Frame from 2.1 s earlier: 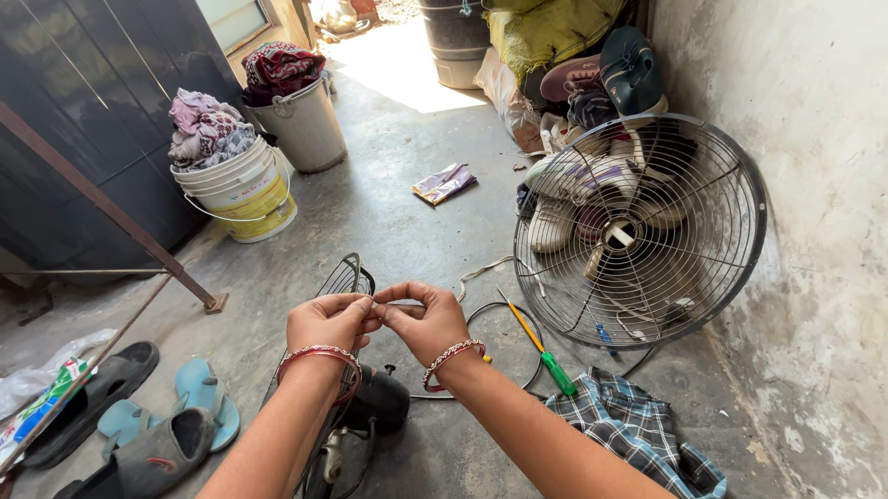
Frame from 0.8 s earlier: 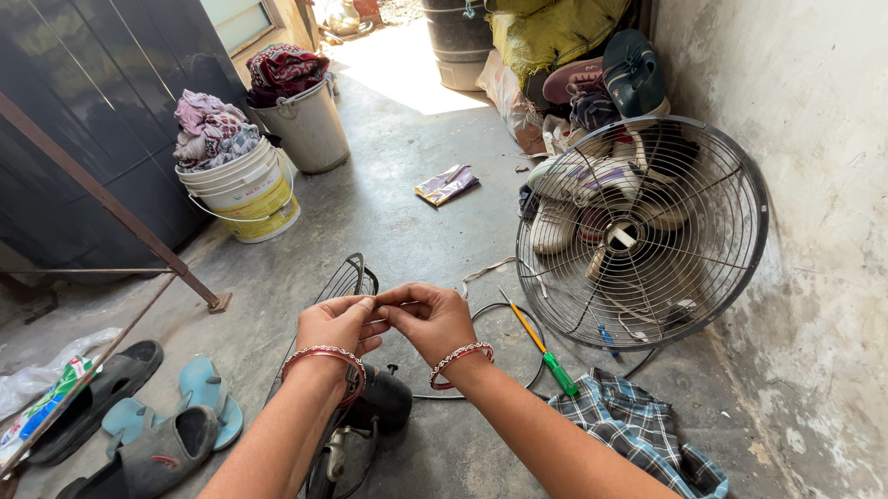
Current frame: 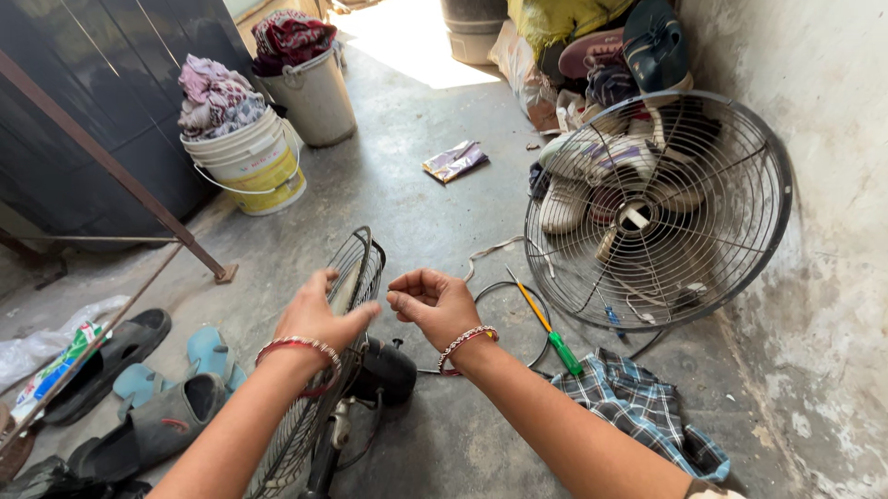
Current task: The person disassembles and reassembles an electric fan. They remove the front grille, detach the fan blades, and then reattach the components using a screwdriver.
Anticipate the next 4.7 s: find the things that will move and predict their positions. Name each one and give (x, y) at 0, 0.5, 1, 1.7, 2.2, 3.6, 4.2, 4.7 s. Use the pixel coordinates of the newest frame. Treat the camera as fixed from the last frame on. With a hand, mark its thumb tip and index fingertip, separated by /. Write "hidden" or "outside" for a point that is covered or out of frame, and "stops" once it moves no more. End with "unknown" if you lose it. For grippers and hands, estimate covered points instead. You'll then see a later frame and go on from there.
black electric table fan: (347, 367) (341, 359) (356, 349) (375, 296) (391, 276) (391, 274) (394, 275) (383, 283)
small metal screw: (388, 294) (378, 354) hidden hidden hidden hidden hidden hidden
left hand: (371, 310)/(329, 274) (344, 405)/(344, 358) (375, 362)/(373, 330) (384, 321)/(375, 302) (384, 287)/(378, 281) (386, 294)/(379, 284) (386, 294)/(381, 286) (385, 315)/(374, 303)
right hand: (394, 297)/(393, 291) (381, 358)/(383, 352) (376, 364)/(379, 358) (371, 339)/(373, 339) (374, 333)/(376, 329) (390, 331)/(391, 326) (375, 330)/(377, 329) (374, 336)/(375, 333)

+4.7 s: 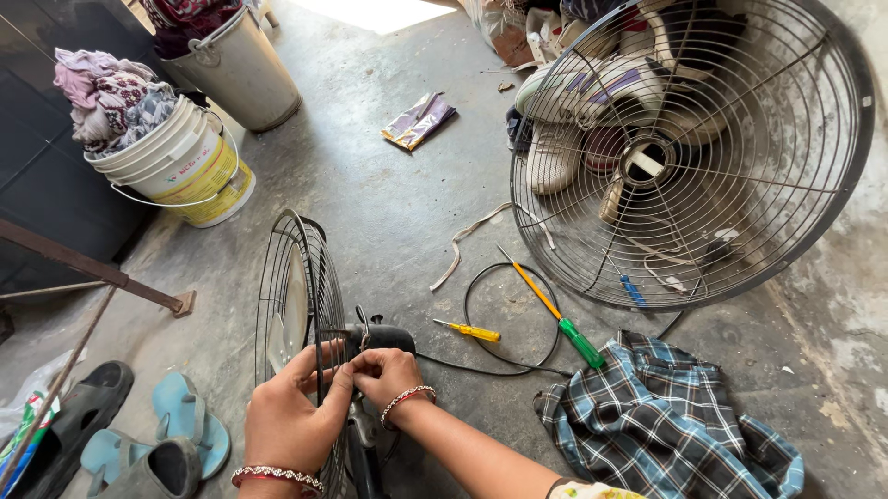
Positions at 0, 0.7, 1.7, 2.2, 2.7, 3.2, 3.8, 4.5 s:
left hand: (349, 367)/(334, 350) (305, 379)/(324, 376) (311, 371)/(336, 388) (316, 371)/(340, 389) (315, 373)/(337, 395) (315, 374)/(335, 402) (323, 375)/(341, 375) (327, 375)/(335, 372)

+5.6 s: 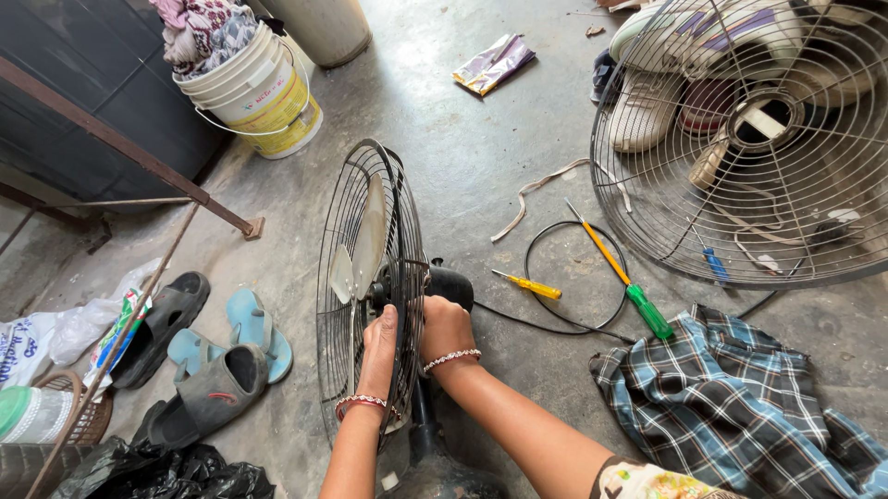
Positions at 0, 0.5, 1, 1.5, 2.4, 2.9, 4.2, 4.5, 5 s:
left hand: (385, 312)/(392, 310) (384, 313)/(393, 310) (391, 308)/(390, 319) (383, 286)/(388, 310) (381, 268)/(372, 314) (378, 269)/(374, 318) (385, 270)/(385, 326) (384, 270)/(382, 325) (386, 273)/(379, 322)

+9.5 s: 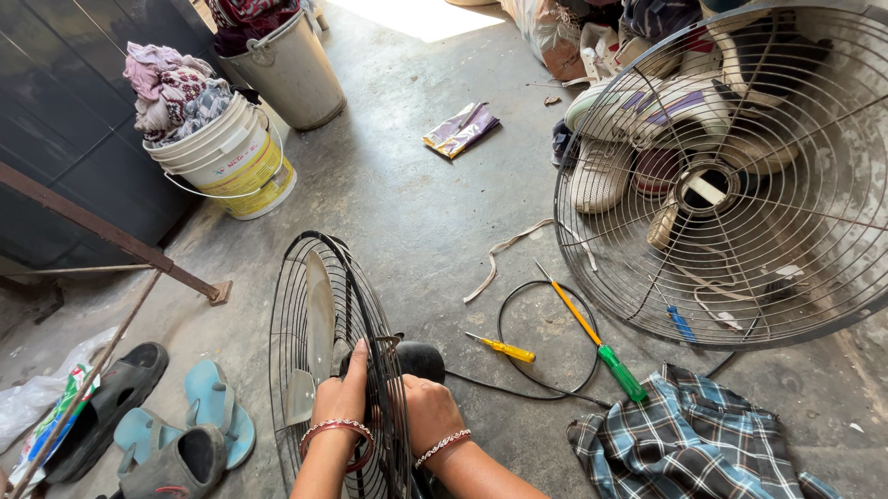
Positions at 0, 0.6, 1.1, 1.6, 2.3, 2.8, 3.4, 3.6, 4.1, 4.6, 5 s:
left hand: (360, 342)/(355, 393) (362, 342)/(355, 394) (360, 342)/(356, 393) (361, 342)/(354, 393) (360, 341)/(355, 393) (361, 344)/(357, 393) (352, 342)/(360, 395) (349, 340)/(359, 391) (353, 338)/(342, 386) (355, 345)/(351, 393) (349, 362)/(358, 394)
right hand: (386, 403)/(394, 403) (380, 404)/(394, 403) (387, 399)/(398, 394) (376, 404)/(393, 402) (379, 404)/(394, 405) (378, 398)/(392, 397) (399, 385)/(398, 381) (394, 388)/(393, 382) (386, 391)/(390, 385) (374, 397)/(384, 392) (386, 389)/(391, 382)

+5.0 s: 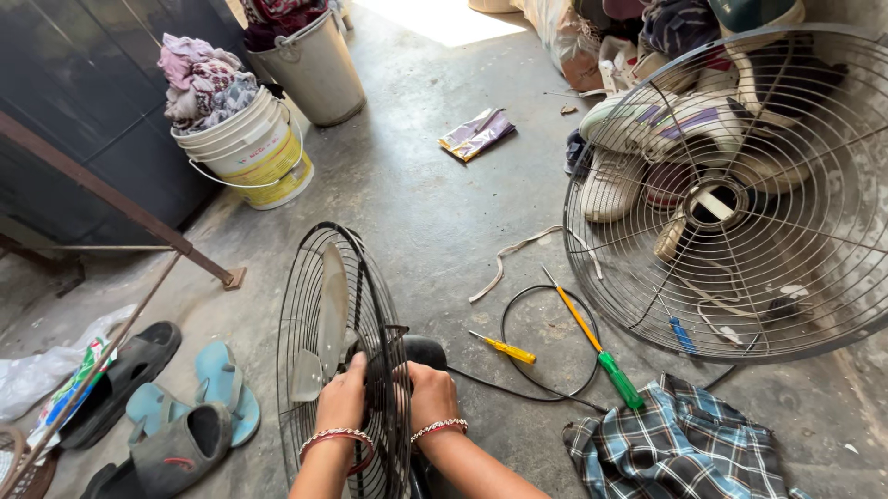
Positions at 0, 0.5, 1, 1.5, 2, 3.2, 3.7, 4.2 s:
black electric table fan: (358, 360) (363, 364) (354, 369) (353, 364) (354, 366) (357, 366) (358, 366) (350, 312)
left hand: (357, 354)/(363, 386) (372, 372)/(394, 389) (355, 379)/(355, 387) (364, 385)/(374, 385) (365, 358)/(350, 357) (356, 369)/(371, 398) (344, 365)/(362, 382) (322, 335)/(347, 333)
right hand: (392, 382)/(396, 376) (390, 377)/(402, 378) (384, 383)/(394, 387) (387, 380)/(396, 377) (423, 373)/(425, 375) (495, 350)/(500, 340) (442, 339)/(421, 372) (426, 277)/(411, 296)

